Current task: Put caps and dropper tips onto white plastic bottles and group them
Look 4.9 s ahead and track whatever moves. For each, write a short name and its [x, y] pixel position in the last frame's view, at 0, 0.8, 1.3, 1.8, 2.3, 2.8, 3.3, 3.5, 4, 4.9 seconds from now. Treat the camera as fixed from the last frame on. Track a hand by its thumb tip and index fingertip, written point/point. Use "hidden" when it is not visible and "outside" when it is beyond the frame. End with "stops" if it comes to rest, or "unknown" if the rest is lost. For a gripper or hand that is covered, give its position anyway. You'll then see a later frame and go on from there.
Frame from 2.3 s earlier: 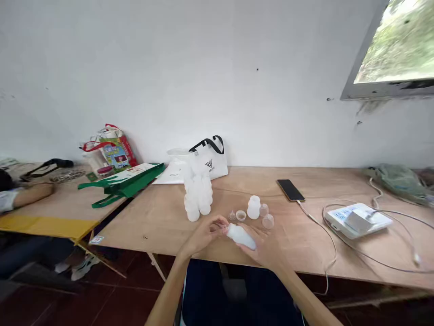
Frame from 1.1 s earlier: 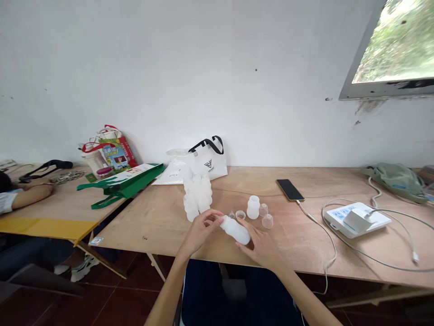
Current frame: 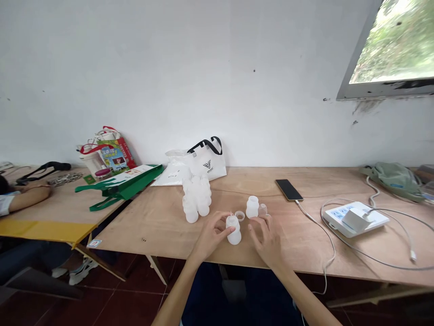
white plastic bottle with dropper tip: [233, 230] [235, 231] [235, 232] [234, 236] [236, 231] [234, 233] [246, 228] [248, 227] [251, 230] [256, 232]
clear dome cap: [267, 220] [267, 220] [273, 212] [244, 230] [227, 216] [231, 218] [222, 213] [218, 211] [226, 221] [229, 225]
left hand: [235, 227]/[234, 217] [237, 234]/[234, 213] [230, 225]/[223, 209] [248, 241]/[249, 223] [231, 220]/[228, 211] [235, 223]/[234, 214] [225, 215]/[223, 208] [220, 211]/[218, 203] [232, 223]/[230, 217] [240, 228]/[232, 230]
right hand: [252, 227]/[250, 220] [265, 222]/[263, 213] [269, 217]/[275, 205] [246, 237]/[248, 222] [239, 238]/[245, 214] [234, 244]/[233, 228] [243, 234]/[245, 222] [245, 234]/[247, 221] [245, 237]/[247, 224] [248, 237]/[249, 225]

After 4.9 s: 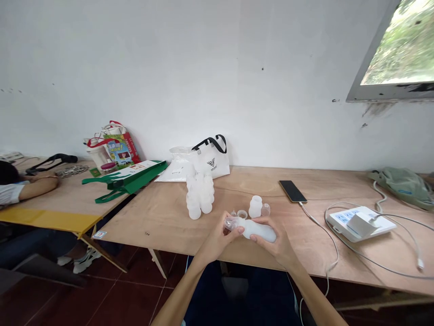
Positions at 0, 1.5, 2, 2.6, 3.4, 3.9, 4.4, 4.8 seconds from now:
white plastic bottle with dropper tip: [258, 232] [248, 230] [240, 228] [235, 230] [170, 202] [179, 204] [184, 199] [186, 197]
clear dome cap: [233, 223] [230, 217] [238, 219] [234, 218] [162, 193] [175, 196] [182, 191] [184, 188]
left hand: [243, 227]/[235, 229] [244, 224]/[236, 218] [243, 227]/[242, 212] [240, 229]/[236, 211] [172, 198]/[158, 189] [181, 202]/[172, 193] [184, 206]/[182, 207] [187, 206]/[185, 203]
right hand: [251, 236]/[251, 224] [245, 236]/[243, 218] [238, 240]/[236, 226] [236, 243]/[232, 231] [238, 243]/[233, 237] stops

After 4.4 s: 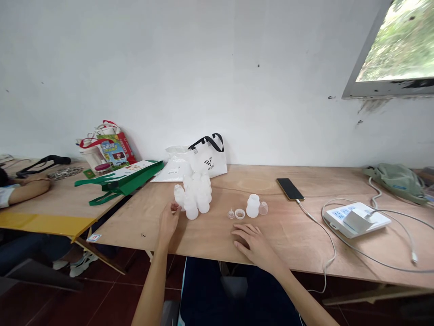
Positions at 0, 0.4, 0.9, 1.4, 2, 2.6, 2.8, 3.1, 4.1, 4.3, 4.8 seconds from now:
translucent screw ring: [239, 214] [239, 214] [239, 214] [239, 214] [239, 214] [239, 214] [239, 214] [240, 214] [241, 225] stops
clear dropper tip: [231, 214] [231, 214] [231, 214] [231, 214] [231, 214] [231, 214] [231, 214] [231, 215] [234, 222] stops
left hand: [181, 206]/[179, 207] [184, 206]/[182, 203] [185, 207]/[186, 200] [184, 207]/[186, 200] [173, 200]/[173, 194] [235, 224]/[242, 223] [235, 226]/[242, 218] [232, 226]/[242, 216] [233, 228]/[239, 225] [234, 228]/[237, 218] [234, 220]/[236, 219]
right hand: [235, 242]/[230, 236] [236, 242]/[231, 236] [236, 242]/[231, 236] [236, 242]/[232, 236] [236, 242]/[231, 236] [236, 242]/[231, 234] [236, 242]/[230, 234] [236, 242]/[230, 237] [245, 232]/[239, 226] [243, 232]/[240, 230] [244, 229]/[245, 233]

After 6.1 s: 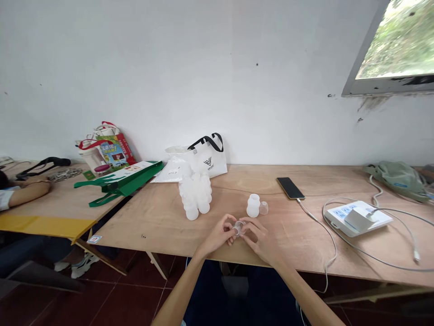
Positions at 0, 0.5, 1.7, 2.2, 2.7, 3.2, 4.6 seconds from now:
left hand: [241, 230]/[238, 225] [242, 229]/[237, 225] [243, 226]/[238, 230] [244, 224]/[246, 229] [242, 224]/[246, 227] stops
right hand: [243, 234]/[241, 235] [241, 237]/[239, 237] [242, 237]/[235, 229] [242, 232]/[239, 226] [243, 230]/[240, 228] [244, 230]/[241, 227] [244, 228]/[247, 231]

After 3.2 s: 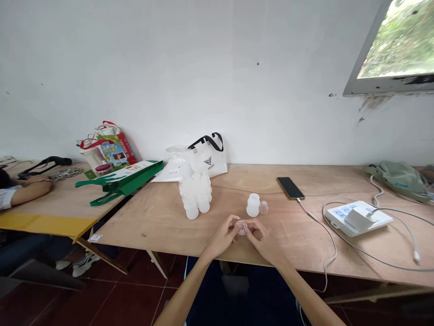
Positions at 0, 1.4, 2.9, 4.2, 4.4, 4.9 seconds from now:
right hand: [244, 229]/[240, 227] [244, 227]/[247, 231] [244, 229]/[252, 240] [242, 230]/[249, 239] [241, 231]/[249, 241] [244, 226]/[247, 236]

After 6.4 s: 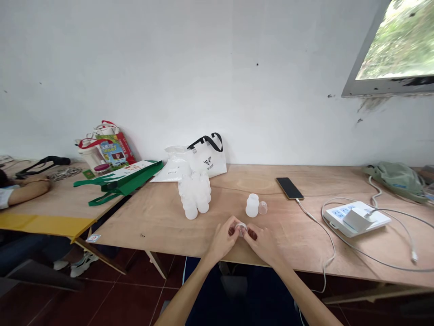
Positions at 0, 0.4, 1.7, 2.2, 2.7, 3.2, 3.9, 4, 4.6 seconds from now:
translucent screw ring: [241, 228] [240, 226] [241, 231] [239, 227] [235, 217] [236, 220] [234, 219] [235, 218] [228, 211]
clear dropper tip: [241, 230] [240, 228] [240, 233] [239, 230] [233, 218] [234, 221] [233, 220] [233, 219] [225, 212]
open white plastic bottle: [252, 206] [252, 206] [252, 206] [252, 206] [252, 206] [252, 206] [247, 219] [246, 220] [243, 224]
left hand: [243, 226]/[243, 230] [242, 226]/[242, 227] [243, 226]/[243, 229] [245, 228]/[246, 225] [239, 222]/[237, 211] [236, 220]/[238, 214] [232, 214]/[236, 212] [233, 214]/[236, 211] [229, 211]/[228, 207]
right hand: [242, 228]/[248, 240] [241, 229]/[245, 239] [242, 229]/[247, 241] [242, 228]/[241, 233] [256, 221]/[253, 207] [253, 213]/[252, 197] [246, 219]/[249, 206] [245, 222]/[248, 206] [238, 234]/[237, 220]

